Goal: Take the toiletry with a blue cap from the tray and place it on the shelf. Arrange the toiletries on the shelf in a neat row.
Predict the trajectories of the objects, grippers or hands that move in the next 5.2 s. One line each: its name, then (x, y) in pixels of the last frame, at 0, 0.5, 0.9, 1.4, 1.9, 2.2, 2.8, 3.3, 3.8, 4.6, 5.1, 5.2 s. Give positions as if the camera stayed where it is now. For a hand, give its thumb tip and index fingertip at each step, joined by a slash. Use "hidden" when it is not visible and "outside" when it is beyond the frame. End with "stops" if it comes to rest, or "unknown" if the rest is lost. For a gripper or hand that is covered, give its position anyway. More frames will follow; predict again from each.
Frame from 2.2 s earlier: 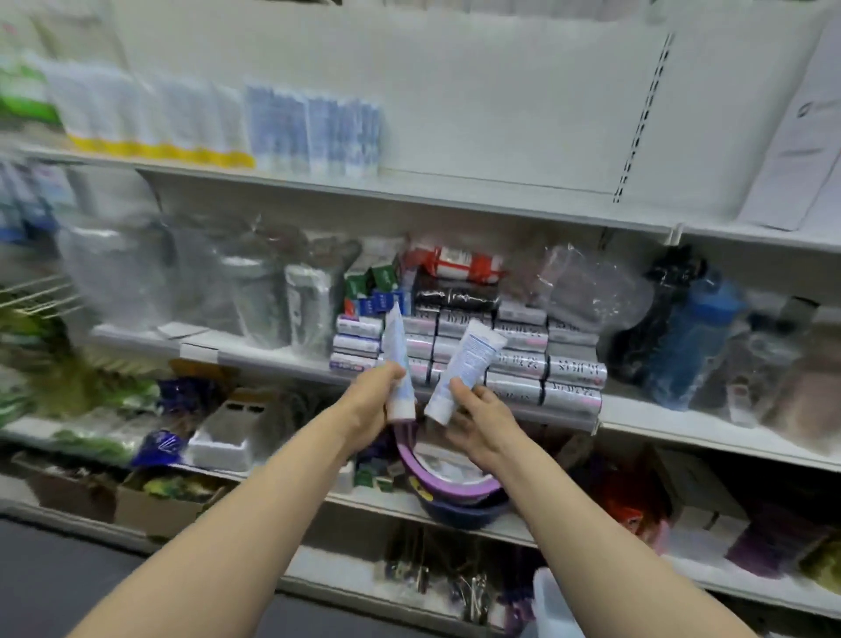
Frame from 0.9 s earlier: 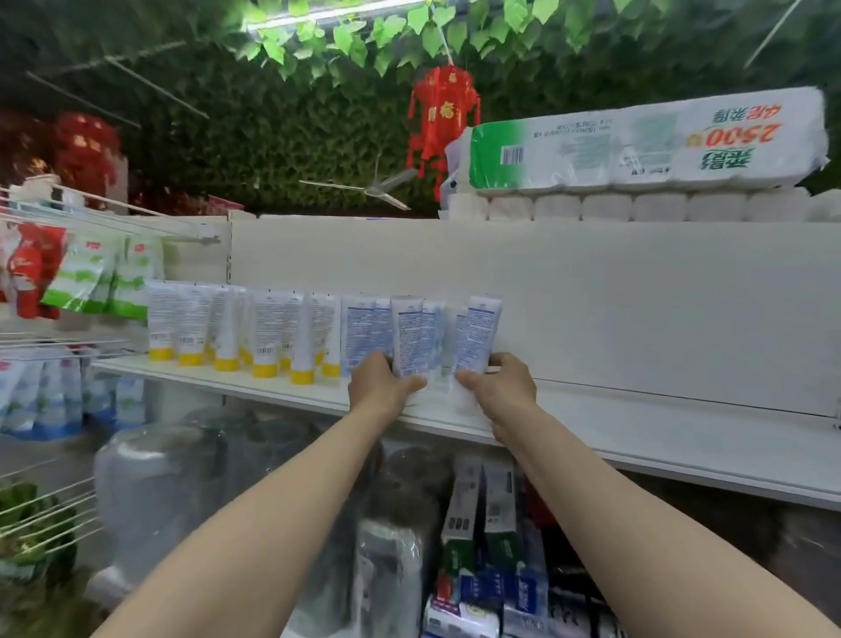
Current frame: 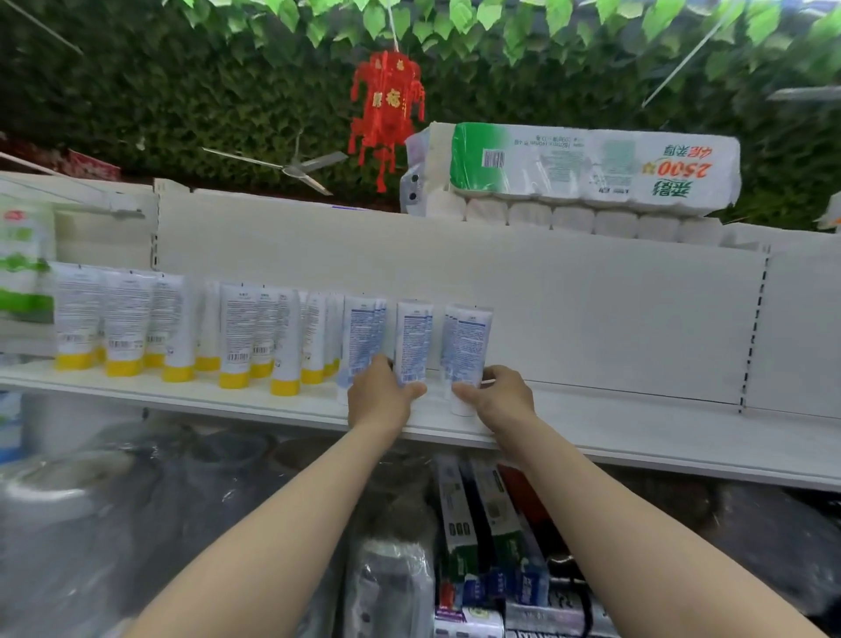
white and blue tube: (468, 357) (464, 355) (465, 353) (463, 352) (451, 370) (451, 370) hidden hidden hidden hidden hidden hidden
left hand: (424, 380)/(399, 370) (426, 380)/(398, 374) (426, 380)/(399, 374) (428, 382)/(400, 376) (389, 353)/(347, 324) (286, 311)/(256, 272) (119, 269)/(96, 238) (117, 248)/(95, 224) (162, 211)/(146, 199) (146, 229)/(149, 244) (167, 239)/(171, 269) (171, 242)/(173, 273)
right hand: (453, 383)/(472, 377) (449, 382)/(471, 376) (449, 383)/(473, 376) (449, 385)/(475, 379) (446, 344)/(483, 332) (346, 300)/(383, 267) (210, 285)/(255, 254) (171, 250)/(208, 226) (194, 215)/(223, 202) (167, 234)/(199, 239) (176, 244)/(199, 267) (177, 247)/(200, 272)

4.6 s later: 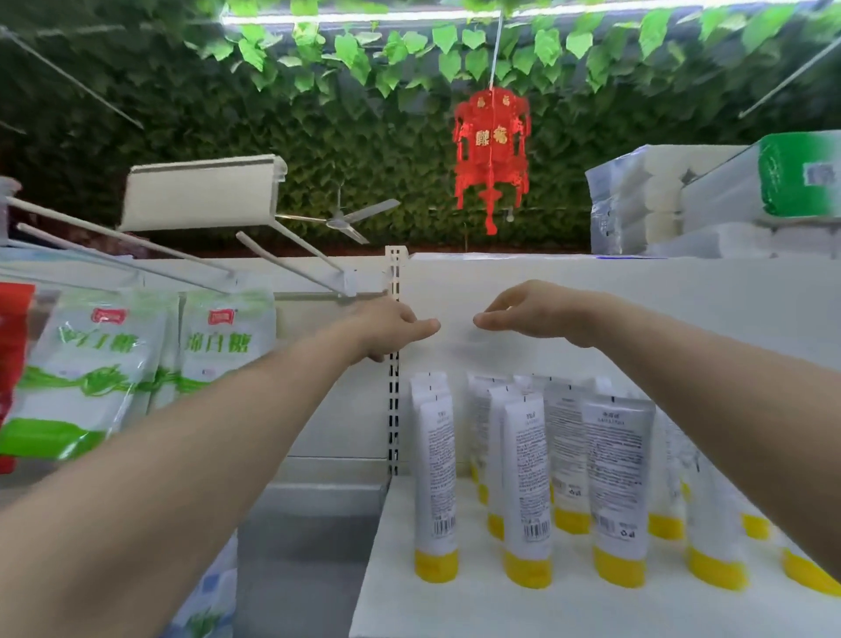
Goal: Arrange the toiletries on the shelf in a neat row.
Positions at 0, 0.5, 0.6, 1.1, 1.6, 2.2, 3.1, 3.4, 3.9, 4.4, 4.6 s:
white tube with yellow cap: (428, 378) (428, 378) (428, 378) (428, 378) (425, 376) (421, 373) (439, 372) (441, 371) stops
white tube with yellow cap: hidden (474, 416) (474, 416) (474, 416) (477, 399) (480, 380) (471, 417) stops
left hand: (442, 319)/(416, 336) (453, 327)/(440, 367) (455, 331)/(442, 372) (460, 334)/(444, 382) (449, 319)/(431, 377) (428, 369)/(426, 374) (426, 370)/(426, 371) (427, 372)/(428, 372) (444, 351)/(435, 357) (452, 340)/(443, 381) (453, 334)/(443, 382)
right hand: (476, 322)/(487, 322) (470, 334)/(483, 361) (470, 337)/(483, 366) (465, 337)/(481, 373) (455, 331)/(484, 373) (487, 368)/(481, 362) (481, 375)/(481, 365) (482, 375)/(482, 363) (473, 347)/(486, 351) (473, 355)/(486, 379) (471, 355)/(486, 380)

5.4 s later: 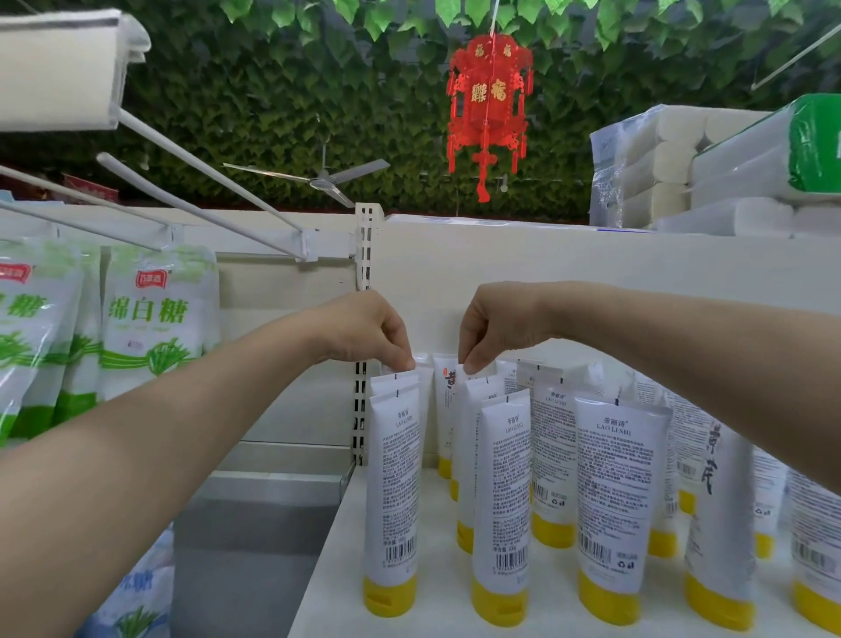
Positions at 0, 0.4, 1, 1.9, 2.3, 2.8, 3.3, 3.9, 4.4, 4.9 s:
white tube with yellow cap: (406, 370) (424, 389) (425, 390) (424, 396) (424, 396) (424, 396) hidden hidden hidden hidden
white tube with yellow cap: (460, 428) (454, 429) (451, 429) (447, 450) stops
white tube with yellow cap: (393, 381) (393, 381) (393, 381) (393, 381) (393, 381) (399, 378) (427, 444) stops
left hand: (413, 365)/(409, 362) (415, 363)/(407, 360) (414, 363)/(407, 360) (439, 325)/(430, 353) (445, 336)/(420, 380) (406, 358)/(407, 377) (425, 380)/(411, 376) stops
right hand: (463, 371)/(460, 364) (454, 368)/(457, 364) (450, 368)/(457, 365) (439, 318)/(460, 349) (442, 330)/(474, 376) (448, 345)/(477, 378) (466, 389)/(483, 386) (484, 391)/(490, 383) (472, 384)/(478, 375) (472, 386)/(478, 375)

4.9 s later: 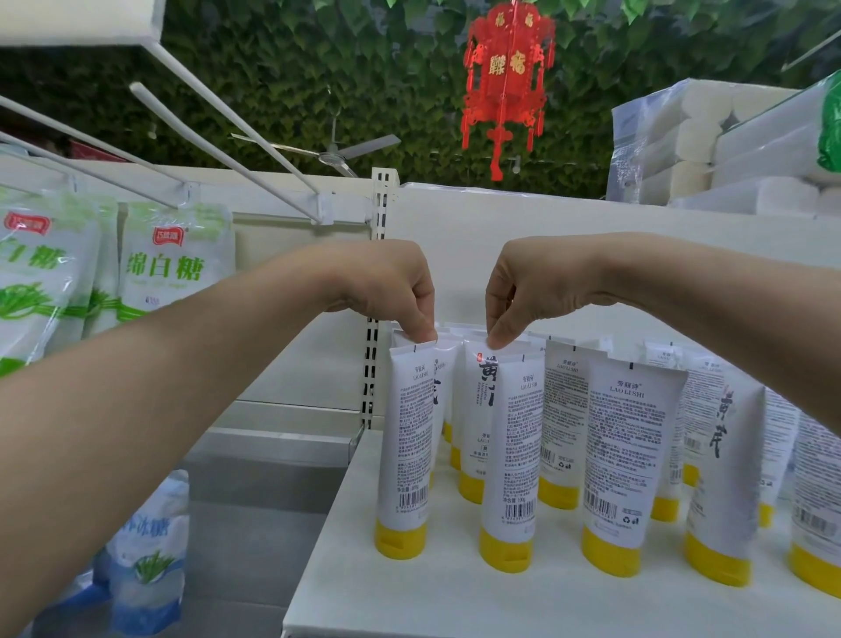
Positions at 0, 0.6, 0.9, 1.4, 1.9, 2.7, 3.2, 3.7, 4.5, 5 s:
white tube with yellow cap: (406, 450) (406, 450) (406, 450) (406, 450) (406, 450) (406, 450) (435, 456) (437, 453) (425, 450) (426, 450)
white tube with yellow cap: (440, 403) (441, 402) (439, 401) (442, 401) (440, 400) (405, 418) stops
white tube with yellow cap: (477, 417) (478, 418) (478, 417) (476, 418) (475, 417) (479, 439) stops
left hand: (435, 338)/(425, 336) (438, 340)/(428, 337) (436, 337)/(423, 335) (437, 337)/(426, 336) (440, 346)/(428, 342) (481, 318)/(434, 360) (444, 358)/(437, 351) (446, 352)/(433, 345) (433, 361)/(422, 351) (436, 354)/(421, 345)
right hand: (486, 349)/(492, 339) (488, 349)/(492, 340) (488, 347)/(490, 337) (488, 349)/(491, 340) (483, 348)/(490, 341) (482, 353)/(538, 367) (513, 365)/(519, 354) stops

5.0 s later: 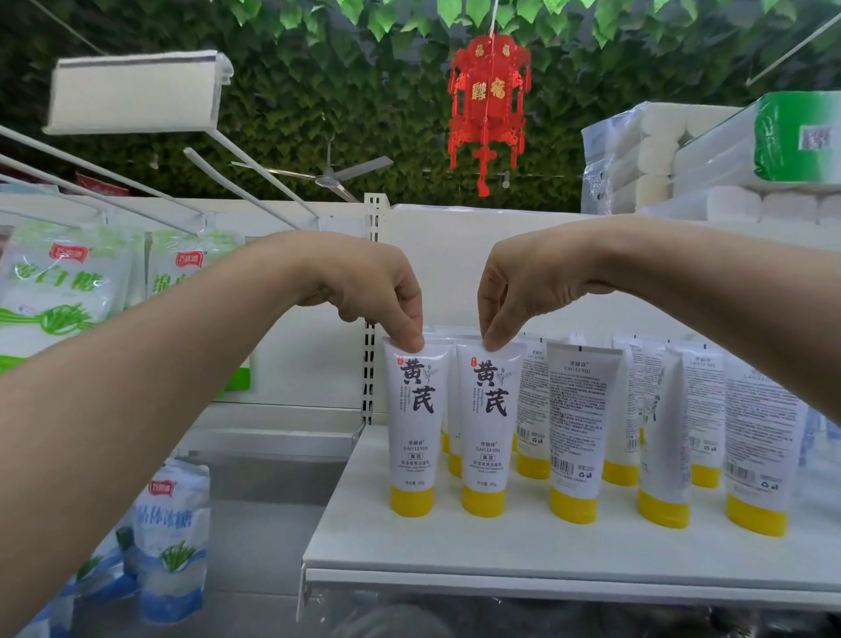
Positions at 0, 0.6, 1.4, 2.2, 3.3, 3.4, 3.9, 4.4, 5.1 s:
white tube with yellow cap: hidden hidden (509, 335) (509, 335) (537, 354) (537, 354) (538, 353) (536, 350) (542, 344)
white tube with yellow cap: hidden hidden (568, 383) (568, 383) (568, 379) (570, 378) (574, 377) (577, 373) (588, 368)
left hand: (420, 345)/(408, 339) (497, 278)/(463, 285) (579, 274)/(534, 293) (552, 307)/(524, 327) (535, 336)/(515, 327) (533, 338)/(512, 325) (527, 330)/(516, 319) stops
right hand: (483, 348)/(487, 341) (522, 275)/(540, 272) (625, 270)/(630, 278) (563, 304)/(569, 329) (564, 337)/(563, 318) (564, 335)/(560, 316) (563, 335)/(561, 315) (560, 335)/(558, 314) (554, 333)/(557, 316)

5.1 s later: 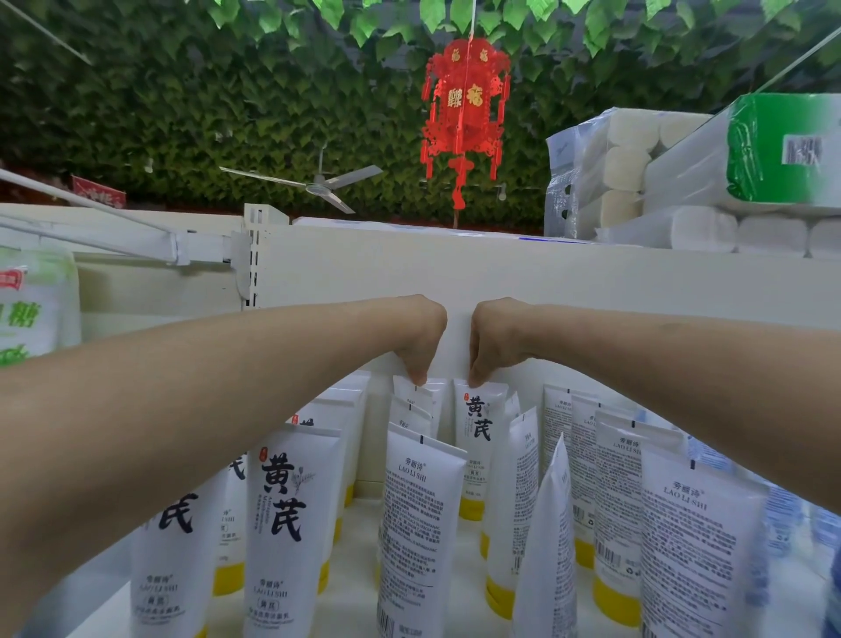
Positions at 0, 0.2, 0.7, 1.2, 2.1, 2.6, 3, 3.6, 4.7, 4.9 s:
white tube with yellow cap: (438, 401) (437, 391) (437, 391) (437, 391) (437, 391) (437, 391) (437, 391) (437, 391) (426, 385) (426, 385)
white tube with yellow cap: (476, 446) (473, 450) (473, 450) (473, 450) (473, 450) (473, 450) (473, 450) (473, 450) (483, 387) (483, 387)
white tube with yellow cap: (413, 393) (413, 393) (419, 400) (423, 414) (425, 401) stops
white tube with yellow cap: (498, 460) (498, 460) (499, 462) (487, 462) (479, 469) stops
left hand: (430, 379)/(423, 358) (440, 366)/(414, 357) (434, 389)/(400, 390) (422, 394)/(407, 377) (420, 395)/(420, 379) (418, 397)/(418, 382) (415, 393)/(414, 379) (418, 393)/(417, 379) (420, 372)/(412, 357) (421, 374)/(414, 354)
right hand: (465, 384)/(477, 360) (460, 374)/(486, 365) (483, 402)/(518, 403) (493, 403)/(497, 374) (488, 403)/(488, 375) (482, 404)/(482, 376) (483, 405)/(482, 379) (484, 403)/(482, 373) (476, 375)/(482, 346) (473, 383)/(479, 354)

